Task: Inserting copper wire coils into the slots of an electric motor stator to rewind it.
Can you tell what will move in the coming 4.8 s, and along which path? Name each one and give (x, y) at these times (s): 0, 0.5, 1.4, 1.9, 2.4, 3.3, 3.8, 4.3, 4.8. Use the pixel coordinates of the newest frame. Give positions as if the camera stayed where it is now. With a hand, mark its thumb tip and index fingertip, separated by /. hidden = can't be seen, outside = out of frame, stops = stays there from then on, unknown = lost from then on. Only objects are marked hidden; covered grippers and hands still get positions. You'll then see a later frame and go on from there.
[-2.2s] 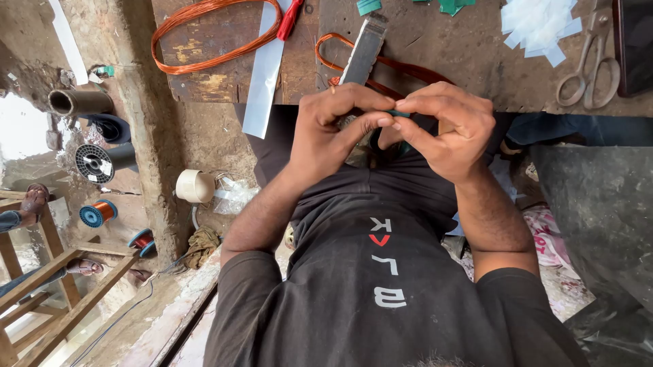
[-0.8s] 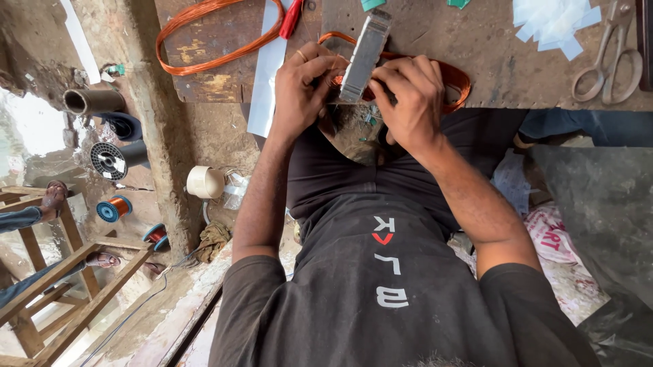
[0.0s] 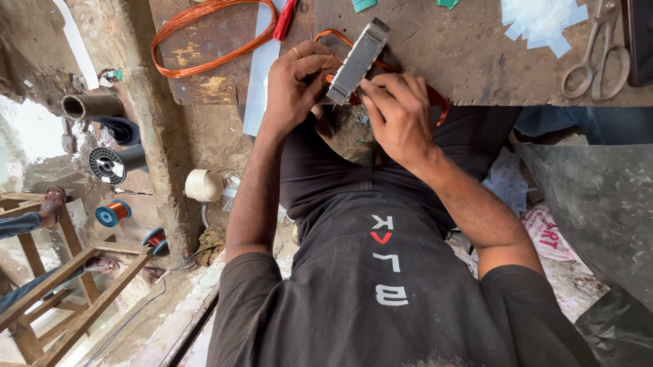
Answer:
metal motor stator: (358, 61) (357, 58) (359, 54) (375, 32) (375, 32) (375, 32) (374, 48) (374, 61) (362, 59)
copper wire coil: (388, 67) (397, 77) (412, 85) (428, 115) (483, 96) (413, 73) (448, 44) (408, 70) (400, 60)
left hand: (330, 73)/(338, 64) (327, 38)/(325, 21) (338, 32)/(346, 33) (504, 111)/(480, 93) (522, 77)/(489, 66) unknown
right hand: (367, 100)/(364, 84) (437, 110)/(430, 107) (476, 128)/(481, 122) (492, 128)/(496, 124) (401, 103)/(389, 81) (428, 55)/(427, 48) (428, 46)/(423, 28) (373, 90)/(371, 85) (366, 89)/(365, 80)

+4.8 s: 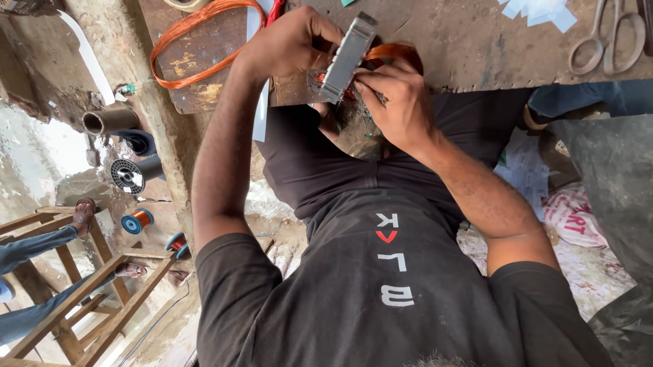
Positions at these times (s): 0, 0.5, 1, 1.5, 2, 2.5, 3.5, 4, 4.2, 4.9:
copper wire coil: (390, 54) (384, 59) (384, 57) (385, 56) (382, 52) (379, 51) stops
left hand: (337, 69)/(356, 54) (339, 66)/(348, 57) (336, 66)/(341, 58) (337, 66)/(341, 61) (334, 65)/(331, 58) (326, 48)/(310, 48) (332, 51)/(336, 43) (334, 53)/(337, 41) (333, 50)/(338, 41) (325, 55)/(325, 42)
right hand: (359, 86)/(357, 77) (358, 90)/(359, 81) (356, 88)/(357, 77) (356, 89)/(358, 80) (355, 93)/(358, 84) (357, 91)/(361, 83) (359, 85)/(358, 82) (362, 105)/(357, 78) (364, 107)/(366, 72) (389, 80)/(401, 37)

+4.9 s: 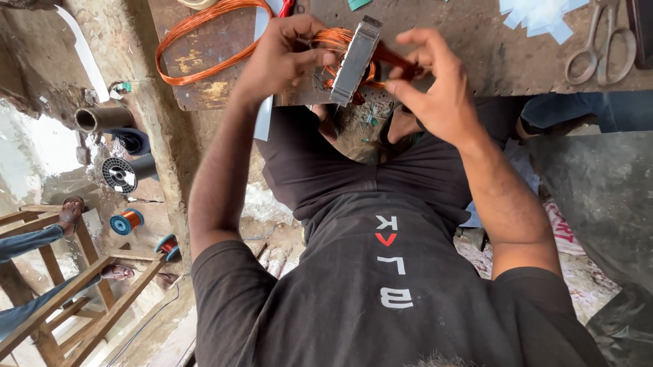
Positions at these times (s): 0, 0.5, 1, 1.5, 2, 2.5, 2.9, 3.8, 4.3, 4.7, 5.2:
copper wire coil: (380, 55) (386, 69) (377, 70) (376, 70) (372, 68) (384, 71) (377, 73) (375, 71) (374, 70) (374, 72) (383, 75)
left hand: (332, 57)/(332, 44) (337, 49)/(347, 34) (338, 56)/(346, 39) (338, 65)/(354, 59) (340, 65)/(353, 57) (346, 56)/(352, 56) (347, 53)/(351, 47) (340, 50)/(342, 41) (335, 45)/(346, 37) (344, 43)/(348, 34) (337, 48)/(364, 16)
right hand: (393, 84)/(407, 42) (417, 89)/(428, 79) (387, 74)/(388, 61) (382, 66)/(384, 59) (378, 66)/(378, 60) (405, 76)/(405, 68) (381, 70)/(378, 57) (380, 61)/(381, 54) (377, 64)/(380, 55) (383, 60)/(384, 54) (397, 68)/(397, 64)

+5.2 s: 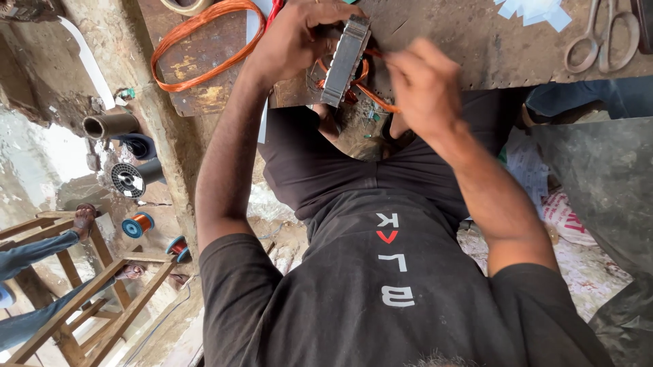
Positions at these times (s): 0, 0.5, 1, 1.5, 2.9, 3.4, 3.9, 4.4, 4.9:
metal motor stator: (345, 61) (345, 62) (344, 66) (341, 65) (321, 76) (343, 74) (346, 69) stops
copper wire coil: (377, 73) (381, 80) (367, 66) (384, 87) (376, 49) (386, 58) (369, 71) (366, 65) (365, 65)
left hand: (331, 48)/(357, 14) (332, 54)/(331, 44) (331, 54)/(334, 53) (337, 52)/(354, 16) (343, 52)/(325, 15) (367, 67)/(371, 32) (365, 58)/(372, 27) (337, 59)/(329, 31) (335, 63)/(335, 58)
right hand: (392, 66)/(392, 61) (396, 77)/(399, 68) (361, 99)/(357, 92) (402, 123)/(394, 112) (406, 92)/(389, 58) (417, 59)/(409, 71) (364, 96)/(365, 87) (358, 95)/(356, 85) (359, 90)/(358, 80)

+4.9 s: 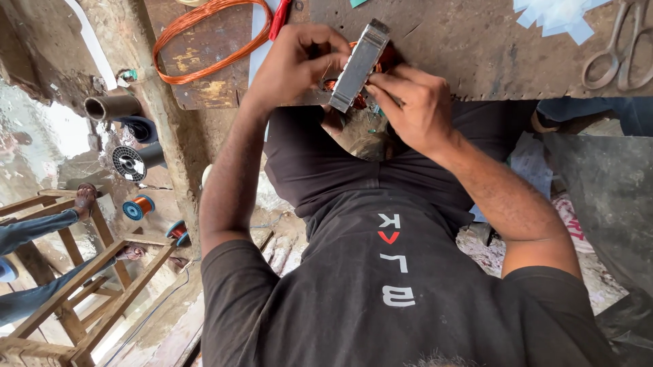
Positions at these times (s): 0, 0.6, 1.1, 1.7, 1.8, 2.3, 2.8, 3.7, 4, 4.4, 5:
metal motor stator: (359, 65) (357, 67) (356, 67) (354, 66) (355, 69) (356, 67) (355, 67) (353, 71) (353, 73) (345, 73) (359, 73)
copper wire coil: (380, 64) (377, 67) (376, 67) (373, 65) (372, 66) (373, 65) (373, 66) (339, 53) (339, 57) (335, 59) (352, 61)
left hand: (349, 60)/(349, 56) (355, 81)/(363, 66) (339, 74)/(346, 62) (343, 73)/(345, 66) (346, 78)/(350, 69) (342, 75)/(349, 67) (339, 72)/(342, 68) (335, 72)/(336, 65) (340, 76)/(330, 67) (336, 70)/(333, 63) (337, 74)/(364, 47)
right hand: (372, 90)/(371, 79) (368, 94)/(363, 83) (365, 94)/(368, 85) (363, 93)/(366, 85) (363, 94)/(368, 85) (364, 92)/(368, 83) (362, 92)/(366, 80) (363, 97)/(370, 84) (360, 94)/(366, 86) (366, 93)/(363, 91) (368, 97)/(364, 96)

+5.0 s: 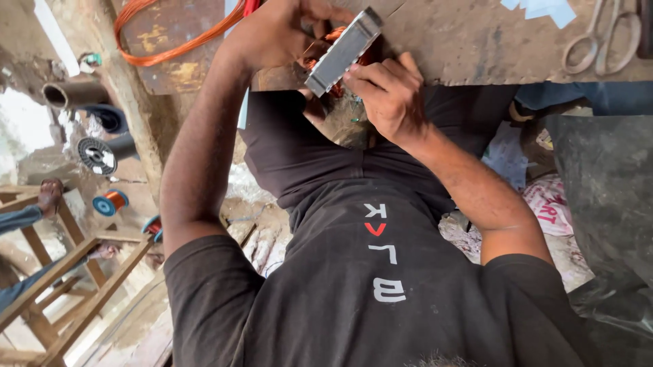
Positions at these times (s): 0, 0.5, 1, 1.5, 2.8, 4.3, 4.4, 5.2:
copper wire coil: (335, 39) (352, 50) (350, 55) (350, 55) (347, 51) (344, 43) (346, 42) (353, 42)
white insulation paper piece: hidden hidden (439, 66) (393, 123) (348, 78) (347, 92) stops
left hand: (319, 54)/(347, 24) (328, 53)/(352, 7) (277, 40)/(265, 30) (385, 125)/(387, 110) (323, 27)/(318, 18) (322, 54)/(339, 50) (320, 53)/(338, 51) (311, 52)/(323, 56)
right hand: (353, 79)/(348, 78) (463, 13)/outside (430, 87)/(435, 75) (401, 127)/(406, 113) (357, 84)/(358, 74) (354, 98)/(357, 92) stops

